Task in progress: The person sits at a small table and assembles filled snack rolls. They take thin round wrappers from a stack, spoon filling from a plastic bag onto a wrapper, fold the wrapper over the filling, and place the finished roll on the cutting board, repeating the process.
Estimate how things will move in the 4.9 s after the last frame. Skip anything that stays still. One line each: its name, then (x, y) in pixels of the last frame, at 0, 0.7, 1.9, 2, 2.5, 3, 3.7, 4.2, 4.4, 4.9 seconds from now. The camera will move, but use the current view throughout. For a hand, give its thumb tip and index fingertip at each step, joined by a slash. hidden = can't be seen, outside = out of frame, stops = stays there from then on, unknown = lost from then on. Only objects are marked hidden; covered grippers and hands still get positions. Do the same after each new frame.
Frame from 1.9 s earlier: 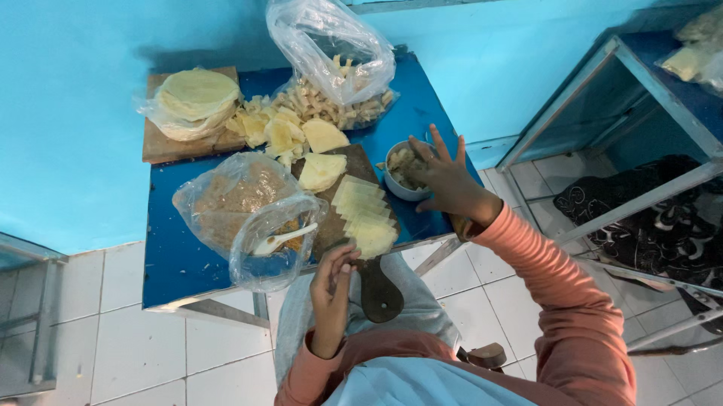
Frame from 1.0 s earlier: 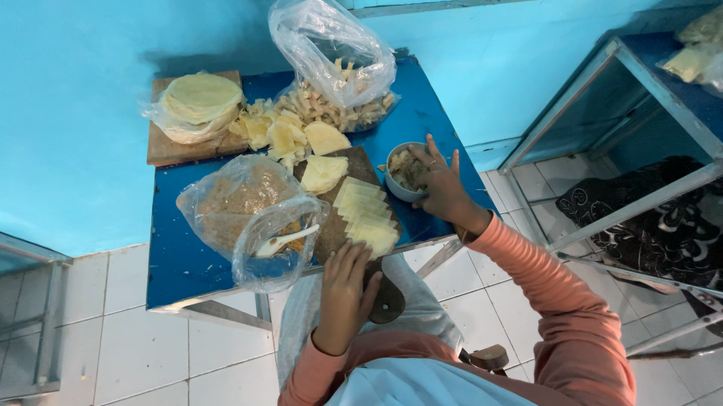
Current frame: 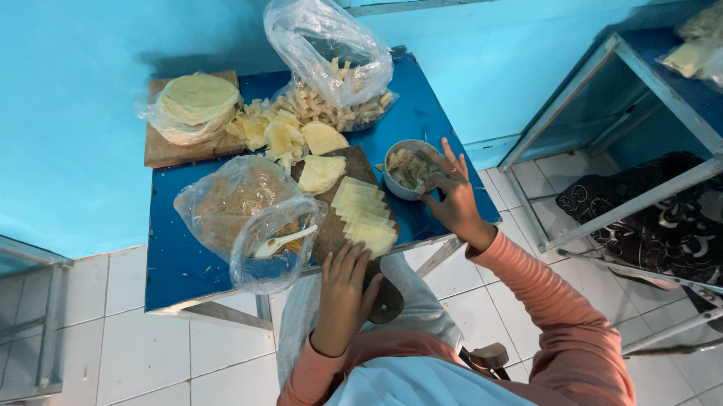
left hand: (377, 276)/(368, 251) (374, 273)/(364, 243) (376, 278)/(365, 243) (377, 278)/(365, 244) (377, 277)/(365, 243) (375, 260)/(358, 228) (373, 258)/(357, 229) (368, 242)/(354, 219) stops
right hand: (420, 199)/(426, 193) (397, 247)/(381, 233) (404, 242)/(369, 233) (399, 242)/(367, 229) (389, 227)/(374, 213) (387, 236)/(367, 219) (387, 221)/(374, 206) (380, 216)/(366, 200) (379, 207)/(370, 190) (381, 211)/(368, 198)

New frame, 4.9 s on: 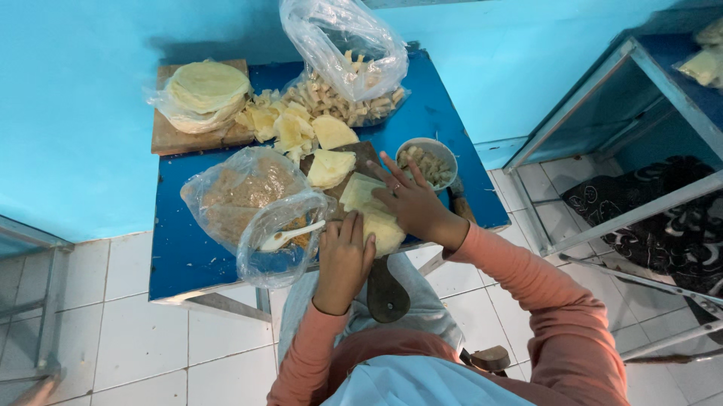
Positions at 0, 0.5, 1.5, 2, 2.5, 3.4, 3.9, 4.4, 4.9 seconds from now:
white plastic spoon: (290, 235) (290, 235) (290, 235) (290, 235) (290, 235) (291, 226) (291, 221) (307, 218) (315, 217)
left hand: (373, 238)/(360, 214) (371, 230)/(360, 208) (371, 229)/(360, 208) (371, 230)/(360, 208) (370, 231)/(361, 208) (266, 260)/(266, 260) (265, 258)/(267, 262) (267, 259)/(258, 259) (267, 259)/(258, 261)
right hand: (386, 208)/(374, 194) (388, 202)/(372, 190) (378, 199)/(360, 185) (379, 191)/(359, 175) (378, 180)/(366, 160) (320, 224)/(303, 211) (304, 216)/(306, 208) (325, 205)/(329, 198) (336, 206)/(341, 197)

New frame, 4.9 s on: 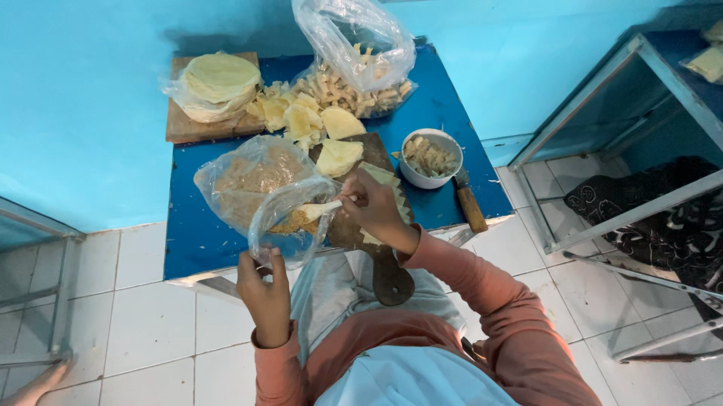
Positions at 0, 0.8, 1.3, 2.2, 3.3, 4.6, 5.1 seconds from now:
white plastic spoon: (322, 209) (413, 218) (395, 230) (368, 213) (303, 221) stops
left hand: (275, 248)/(266, 250) (370, 243)/(361, 239) (357, 249)/(349, 244) (357, 247)/(357, 242) (367, 251)/(367, 240) stops
right hand: (342, 198)/(347, 189) (443, 212)/(454, 203) (420, 227)/(432, 220) (392, 213)/(404, 203) (378, 248)/(388, 234) (379, 241)/(374, 218) (376, 242)/(370, 217)

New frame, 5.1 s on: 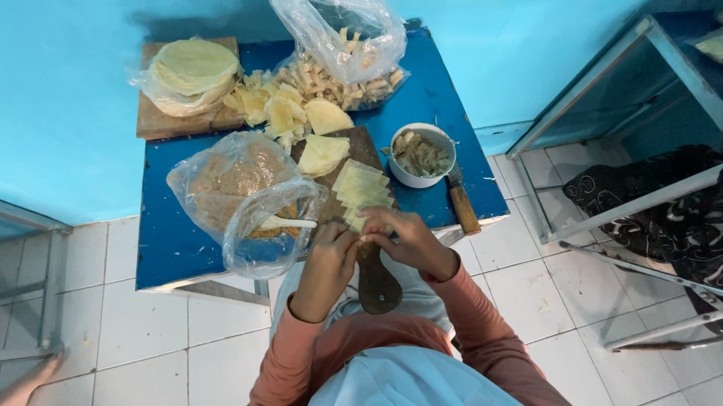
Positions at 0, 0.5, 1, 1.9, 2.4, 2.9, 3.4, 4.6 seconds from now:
white plastic spoon: (287, 222) (287, 222) (287, 222) (287, 222) (287, 222) (281, 215) (289, 215) (395, 198)
thin yellow pastry wrapper: (363, 237) (360, 232) (355, 223) (385, 208) (355, 110) hidden hidden hidden
left hand: (356, 244)/(356, 237) (351, 234)/(352, 226) (349, 225)/(349, 221) (350, 225)/(329, 200) (310, 233)/(292, 213) (234, 249)/(224, 242) (240, 250)/(232, 244) (359, 233)/(344, 226)
right hand: (367, 238)/(360, 213) (362, 238)/(359, 218) (359, 227)/(357, 213) (381, 218)/(373, 180) (363, 137)/(351, 106) (303, 213)/(292, 198) (316, 211)/(310, 203) (427, 195)/(433, 180)

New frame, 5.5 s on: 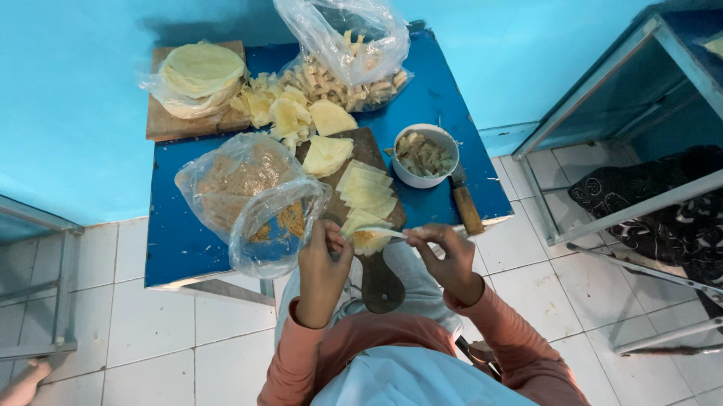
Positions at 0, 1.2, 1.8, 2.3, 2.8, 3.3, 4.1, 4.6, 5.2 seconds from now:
white plastic spoon: (382, 231) (292, 226) stops
left hand: (349, 241)/(337, 227) (368, 248)/(355, 239) (361, 246)/(359, 240) (360, 246)/(358, 234) (365, 259)/(362, 242) (365, 255)/(361, 242) (359, 247)/(357, 238) (354, 238)/(356, 231) (352, 239)/(352, 227)
right hand: (411, 241)/(419, 232) (387, 245)/(400, 218) (381, 241)/(393, 233) (367, 250)/(374, 241) (376, 247)/(380, 235) (371, 248)/(374, 235) (373, 249)/(369, 230) (370, 231)/(362, 215) (363, 230)/(359, 215)

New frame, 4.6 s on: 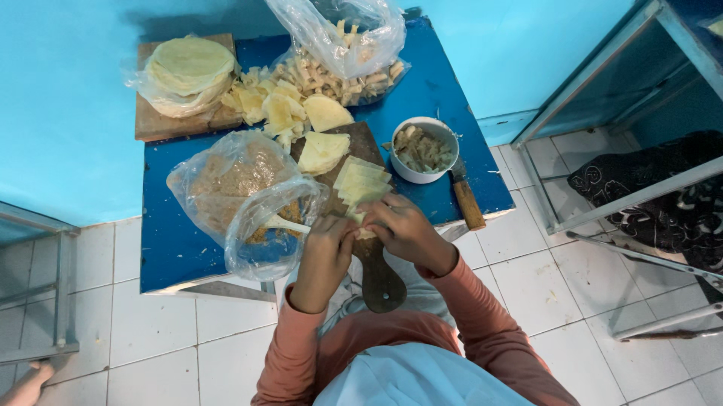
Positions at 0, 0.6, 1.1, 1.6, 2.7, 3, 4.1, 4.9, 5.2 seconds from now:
white plastic spoon: (287, 226) (287, 226) (287, 226) (287, 226) (286, 220) (292, 211) (312, 213) (310, 219) (321, 212)
thin yellow pastry wrapper: (361, 231) (358, 227) (355, 218) (362, 206) hidden hidden hidden hidden hidden
left hand: (353, 234)/(355, 227) (351, 235)/(350, 223) (346, 222)/(345, 204) (362, 220)/(342, 197) (257, 245)/(245, 238) (254, 248)/(242, 241) (246, 254)/(235, 250) (245, 256)/(234, 250) (249, 256)/(239, 253)
right hand: (370, 227)/(360, 210) (362, 226)/(358, 211) (364, 223)/(356, 209) (375, 208)/(381, 180) (305, 228)/(289, 202) (314, 204)/(300, 195) (334, 200)/(329, 194) (329, 202)/(324, 195) (347, 192)/(344, 185)

